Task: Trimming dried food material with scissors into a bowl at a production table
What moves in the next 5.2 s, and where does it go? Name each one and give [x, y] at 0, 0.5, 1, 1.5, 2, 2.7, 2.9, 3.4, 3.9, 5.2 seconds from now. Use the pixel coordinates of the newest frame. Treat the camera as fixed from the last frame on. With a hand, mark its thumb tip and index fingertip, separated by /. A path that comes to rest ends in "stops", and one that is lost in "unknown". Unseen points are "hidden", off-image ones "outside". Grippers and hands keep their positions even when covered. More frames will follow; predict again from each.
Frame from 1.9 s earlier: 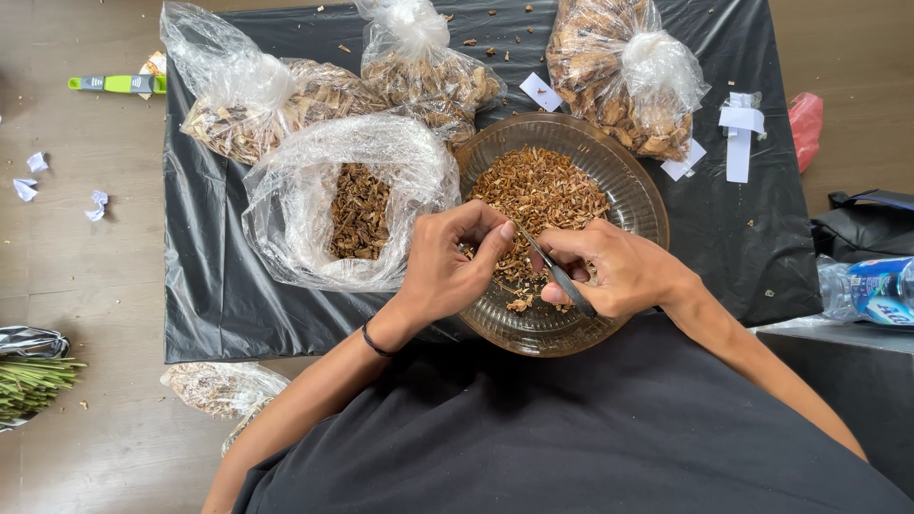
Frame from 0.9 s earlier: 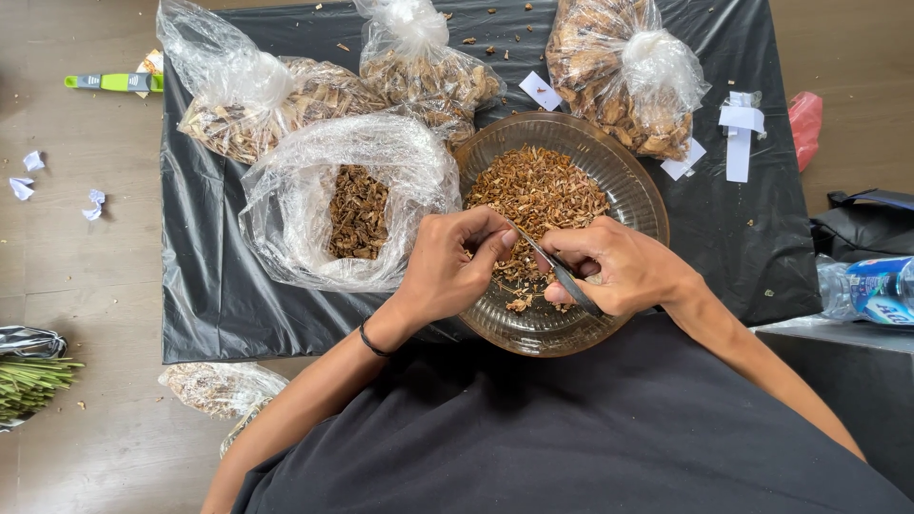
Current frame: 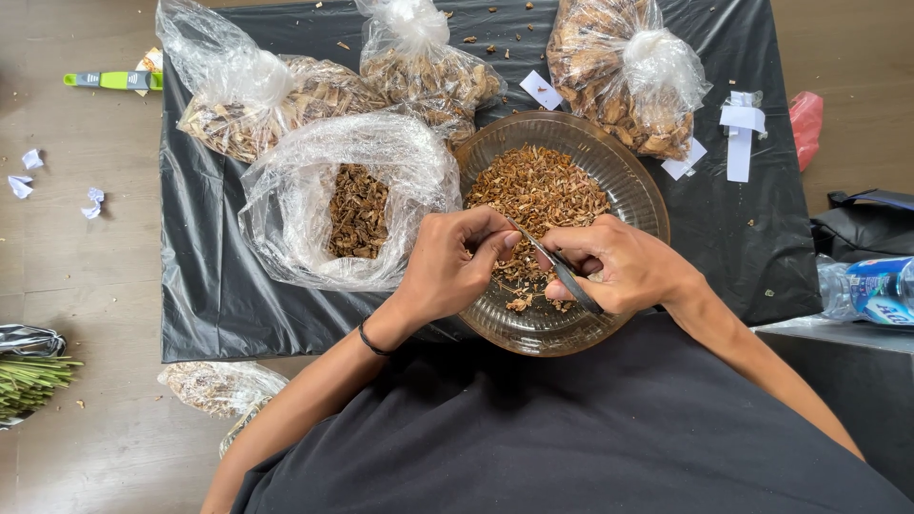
black-handled scissors: [556, 264] [557, 258] [574, 238] [602, 205] [600, 207] [602, 207] [602, 208] [602, 209] [602, 209] [559, 252]
left hand: [513, 230]/[517, 249] [511, 223]/[519, 237] [519, 252]/[526, 245] [361, 197]/[367, 189] [402, 244]/[402, 180] [324, 190]/[338, 178] [328, 190]/[336, 190] [388, 191]/[362, 191] [359, 193]/[365, 184] [482, 246]/[486, 203]
right hand: [548, 290]/[552, 278] [550, 285]/[551, 274] [559, 271]/[557, 246] [592, 228]/[588, 209] [608, 231]/[583, 208] [601, 230]/[587, 208] [594, 232]/[587, 211] [607, 233]/[586, 207] [580, 238]/[587, 210] [544, 291]/[543, 253]

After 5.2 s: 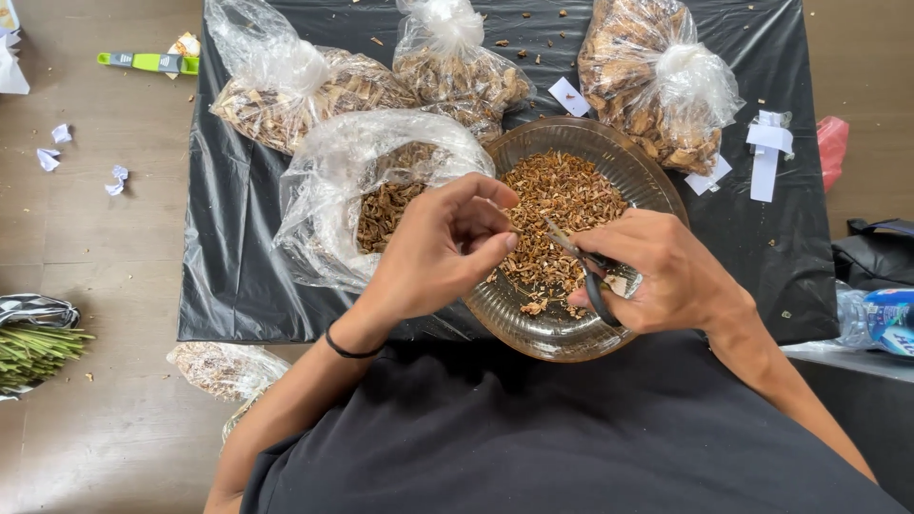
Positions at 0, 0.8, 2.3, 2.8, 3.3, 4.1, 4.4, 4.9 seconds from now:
small dried brown piece: [511, 226] [548, 226] [544, 226] [539, 223] [546, 227] stops
left hand: [509, 245]/[516, 202] [548, 228]/[535, 233] [540, 238]/[535, 243] [532, 235]/[530, 242] [534, 233]/[540, 236] [529, 234]/[547, 246] [521, 230]/[542, 241] [537, 234]/[546, 241]
right hand: [565, 295]/[567, 257] [568, 283]/[567, 257] stops

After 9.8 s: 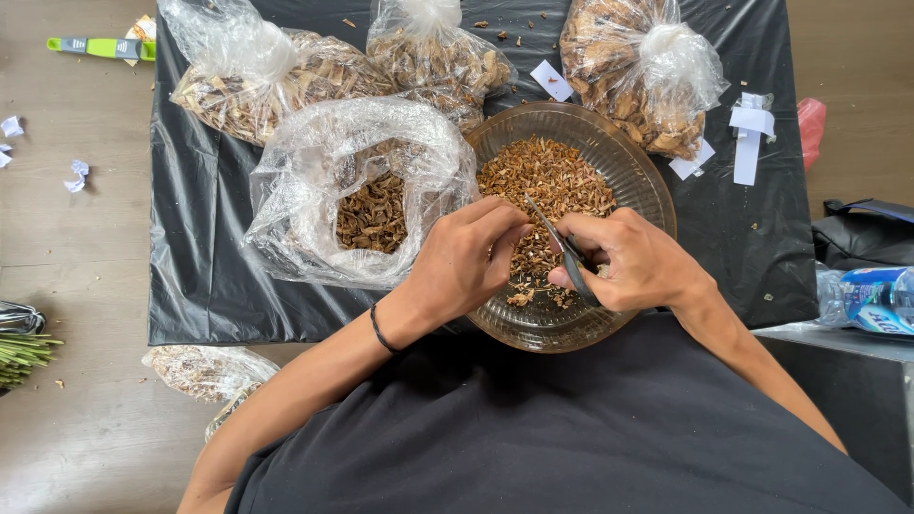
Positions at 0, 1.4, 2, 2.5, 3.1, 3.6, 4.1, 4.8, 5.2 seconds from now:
black-handled scissors: [563, 246] [564, 256] [583, 238] [601, 205] [595, 208] stops
left hand: [517, 227]/[529, 232] [509, 230]/[528, 241] [522, 235]/[530, 232] [401, 173]/[405, 192] [357, 180]/[396, 149] [364, 204]/[387, 166] [392, 211]/[410, 127] [369, 185]/[399, 139] [396, 210]/[409, 162]
right hand: [552, 272]/[558, 258] [556, 284]/[559, 270] [561, 258]/[561, 242] [577, 229]/[589, 216] [572, 234]/[582, 214] stops

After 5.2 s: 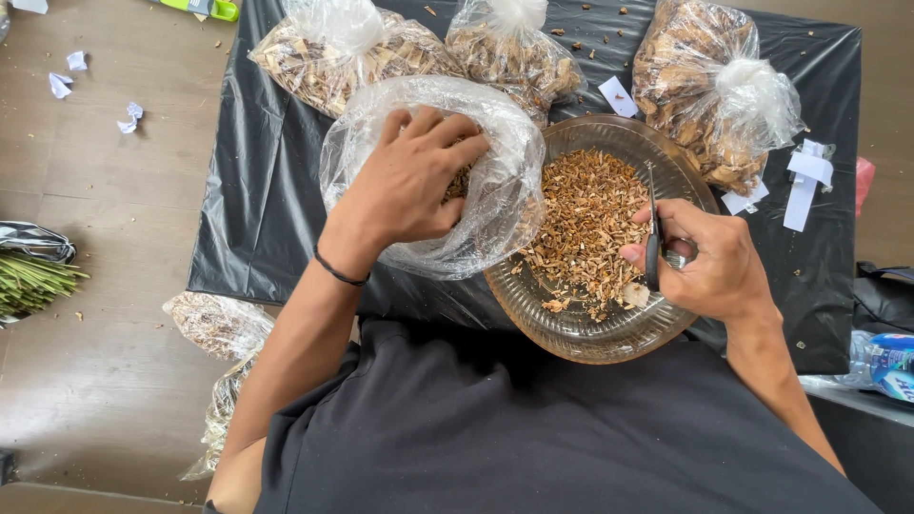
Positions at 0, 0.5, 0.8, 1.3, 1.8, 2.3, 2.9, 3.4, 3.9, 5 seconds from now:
black-handled scissors: [654, 228] [655, 230] [655, 229] [654, 230] [655, 230] [653, 229] [654, 229] [656, 243] [646, 264] [634, 256]
small dried brown piece: hidden hidden hidden hidden hidden hidden hidden [525, 175] [611, 227] [601, 228]
left hand: [459, 197]/[481, 153] [457, 199]/[462, 169] [429, 172]/[433, 156] [457, 208]/[472, 172] [433, 150]/[434, 145] [437, 156]/[433, 164] [447, 145]/[440, 159] [524, 179]/[515, 195] [596, 230]/[618, 231] [582, 234]/[605, 233]
right hand: [625, 252]/[639, 231] [625, 252]/[641, 233] [626, 251]/[639, 232] [626, 249]/[639, 231] [626, 249]/[642, 236] [626, 251]/[642, 235] [625, 249]/[641, 233] [625, 269]/[639, 239] [635, 287]/[627, 282] [619, 279]/[622, 277]

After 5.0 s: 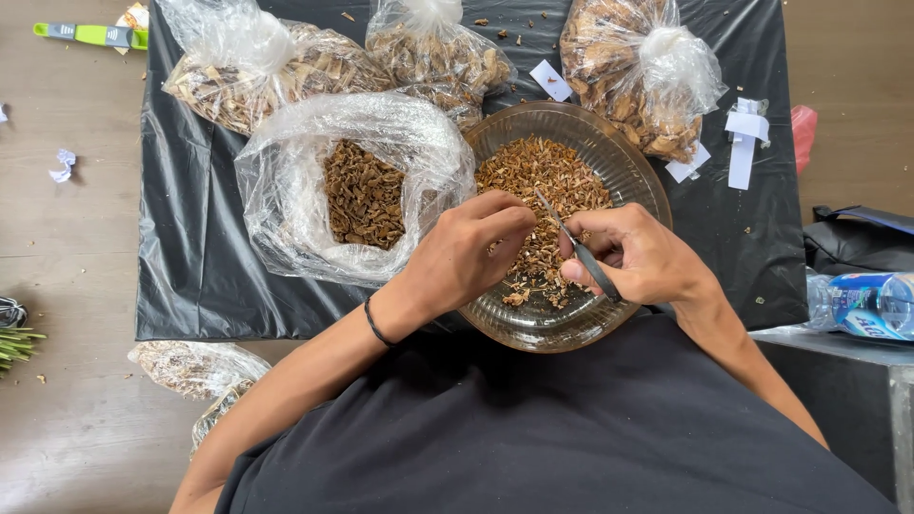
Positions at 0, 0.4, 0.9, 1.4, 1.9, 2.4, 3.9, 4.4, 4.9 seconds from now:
left hand: [520, 229]/[541, 226] [526, 233]/[543, 234] [520, 231]/[543, 227] [517, 230]/[542, 231] [522, 230]/[543, 232] [523, 229]/[542, 228] [519, 231]/[541, 223] [528, 235]/[535, 236] [527, 238]/[525, 241]

